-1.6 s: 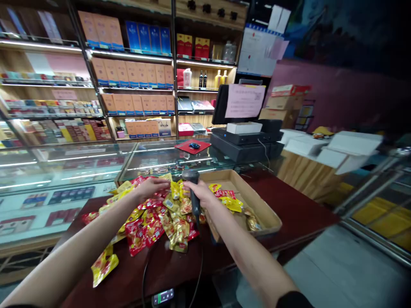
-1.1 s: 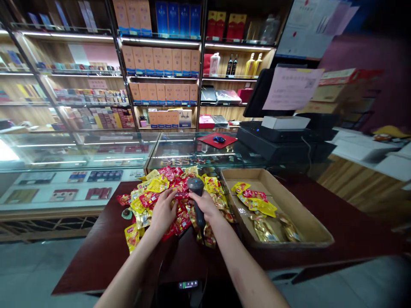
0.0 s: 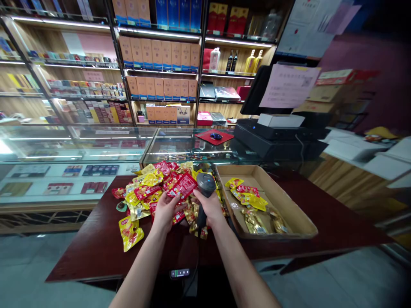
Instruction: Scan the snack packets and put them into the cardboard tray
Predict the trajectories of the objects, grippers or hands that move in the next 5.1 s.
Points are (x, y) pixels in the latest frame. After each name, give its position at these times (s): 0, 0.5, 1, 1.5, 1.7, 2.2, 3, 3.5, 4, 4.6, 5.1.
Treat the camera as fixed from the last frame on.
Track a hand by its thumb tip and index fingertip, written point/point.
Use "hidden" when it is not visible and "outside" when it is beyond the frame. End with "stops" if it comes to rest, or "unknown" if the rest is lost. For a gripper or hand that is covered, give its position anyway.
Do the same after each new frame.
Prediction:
handheld barcode scanner: (204, 195) (210, 193) (210, 189) (210, 188) (212, 195) (210, 238) (207, 234) (207, 196) (225, 185) (275, 195) (220, 191)
red snack packet: (183, 187) (192, 195) (193, 192) (192, 191) (187, 185) (193, 184) (193, 185) (189, 183) (205, 176) (235, 194) (261, 209)
left hand: (180, 194)/(174, 193) (188, 202)/(185, 198) (190, 205)/(187, 191) (192, 206)/(198, 190) (190, 199)/(195, 184) (193, 198)/(199, 183) (196, 203)/(198, 188) (190, 195)/(195, 184) (206, 182)/(196, 160) (245, 190)/(236, 177) (178, 184)/(178, 179)
right hand: (194, 191)/(197, 189) (200, 190)/(203, 189) (201, 187)/(204, 188) (200, 184)/(203, 185) (201, 191)/(202, 192) (202, 230)/(199, 227) (200, 225)/(197, 227) (203, 189)/(202, 189) (222, 174)/(220, 178) (271, 182)/(269, 187) (214, 182)/(214, 185)

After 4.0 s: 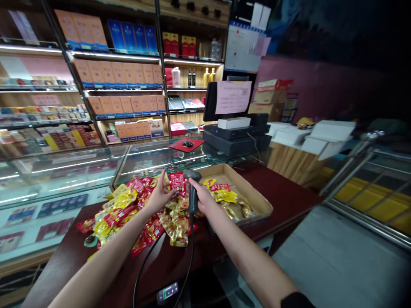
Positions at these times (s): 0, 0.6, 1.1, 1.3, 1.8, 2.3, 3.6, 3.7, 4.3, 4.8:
handheld barcode scanner: (193, 188) (235, 186) (189, 194) (171, 203) (165, 213) (170, 210) (183, 201) (181, 206) (174, 236) (174, 234)
red snack packet: (178, 184) (208, 194) (232, 202) stops
red snack packet: hidden hidden (136, 238) (136, 238) (136, 240) (134, 214) (161, 194) (161, 193) (166, 191) (166, 191)
left hand: (177, 189)/(165, 170) (212, 188)/(205, 178) (150, 197)/(151, 193) (132, 211)/(134, 207) (132, 237)/(143, 229) (132, 220)/(134, 217) (165, 197)/(159, 195) (164, 195)/(159, 194) (168, 196)/(163, 192) (168, 196)/(164, 193)
right hand: (189, 179)/(189, 183) (229, 176)/(229, 180) (182, 188)/(184, 190) (162, 200)/(165, 201) (155, 210)/(159, 210) (160, 207)/(164, 205) (173, 200)/(177, 197) (171, 203)/(175, 203) (163, 235)/(167, 231) (164, 232)/(168, 228)

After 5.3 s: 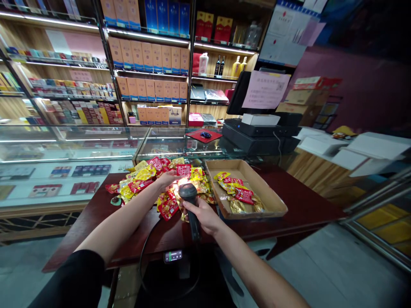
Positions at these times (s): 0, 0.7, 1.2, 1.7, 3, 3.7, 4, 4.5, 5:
handheld barcode scanner: (190, 206) (193, 202) (238, 171) (258, 173) (184, 193) (188, 192) (192, 191) (188, 193) (195, 185)
red snack packet: (184, 172) (184, 171) (221, 166) (240, 188) stops
red snack packet: (169, 208) (169, 208) (169, 208) (169, 208) (174, 207) (168, 191) (171, 188) (175, 184) (177, 178)
left hand: (186, 176)/(182, 174) (187, 176)/(181, 174) (223, 167)/(220, 165) (239, 165)/(232, 162) (169, 217)/(175, 213) (159, 181)/(159, 184) (164, 177)/(163, 180) (175, 169)/(174, 169) (180, 178)/(177, 180)
right hand: (183, 202)/(184, 201) (186, 199)/(184, 198) (242, 159)/(234, 165) (265, 161)/(256, 166) (179, 185)/(177, 191) (180, 190)/(184, 188) (185, 187)/(188, 186) (179, 191)/(183, 190) (187, 184)/(191, 182)

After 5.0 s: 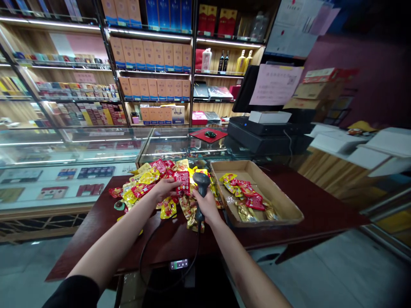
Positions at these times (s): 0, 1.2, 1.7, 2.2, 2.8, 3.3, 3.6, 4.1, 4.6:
handheld barcode scanner: (201, 190) (190, 205) (190, 205) (225, 196) (261, 186) (245, 182) (210, 185) (182, 204) (177, 204)
red snack packet: (182, 182) (184, 173) (184, 173) (189, 178) (238, 182) (234, 200) stops
yellow snack packet: (168, 208) (168, 208) (168, 208) (168, 208) (168, 208) (168, 208) (168, 208) (169, 205) (163, 201)
left hand: (185, 183)/(181, 185) (187, 177)/(178, 177) (185, 176)/(178, 177) (192, 180)/(188, 179) (244, 181)/(238, 180) (218, 173)/(214, 172) (189, 181)/(187, 180) (165, 204)/(166, 197) (170, 204)/(165, 196)
right hand: (193, 190)/(197, 187) (186, 196)/(185, 197) (185, 196)/(185, 199) unknown

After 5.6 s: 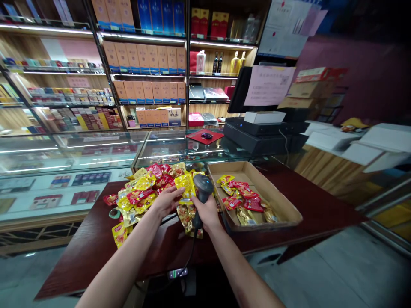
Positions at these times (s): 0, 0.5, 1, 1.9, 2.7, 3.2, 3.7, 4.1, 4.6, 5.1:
handheld barcode scanner: (202, 194) (190, 219) (186, 232) (184, 231) (229, 187) (263, 182) (239, 186) (216, 189) (177, 232) (191, 239)
yellow snack packet: (185, 187) (181, 176) (183, 182) (182, 184) (210, 181) (242, 175) (230, 190) stops
yellow snack packet: (120, 235) (120, 235) (120, 235) (120, 235) (120, 235) (120, 235) (120, 235) (120, 235) (119, 242) (172, 242)
left hand: (186, 188)/(184, 187) (181, 181)/(174, 177) (185, 187)/(180, 185) (182, 187)/(176, 183) (217, 183)/(212, 182) (250, 173)/(247, 173) (229, 168)/(225, 167) (173, 191)/(172, 185) (138, 241)/(134, 231) (169, 231)/(166, 229)
right hand: (192, 194)/(197, 192) (184, 215)/(185, 211) (179, 227)/(181, 223) (179, 225)/(180, 225) (220, 181)/(220, 180) (253, 172)/(253, 172) unknown

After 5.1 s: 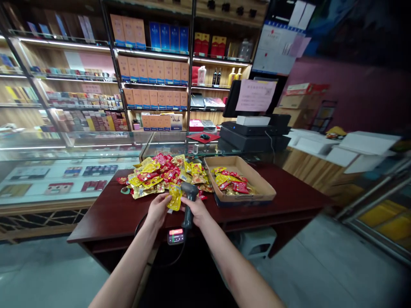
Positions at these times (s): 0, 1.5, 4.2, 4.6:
handheld barcode scanner: (189, 201) (187, 203) (242, 154) (236, 155)
yellow snack packet: (175, 198) (180, 178) (229, 151) (223, 165)
left hand: (172, 196)/(169, 195) (185, 176)/(179, 177) (230, 149)/(228, 149) (219, 151)/(216, 151)
right hand: (181, 198)/(185, 195) (182, 193)/(183, 196) (238, 142)/(238, 146) (233, 146)/(232, 148)

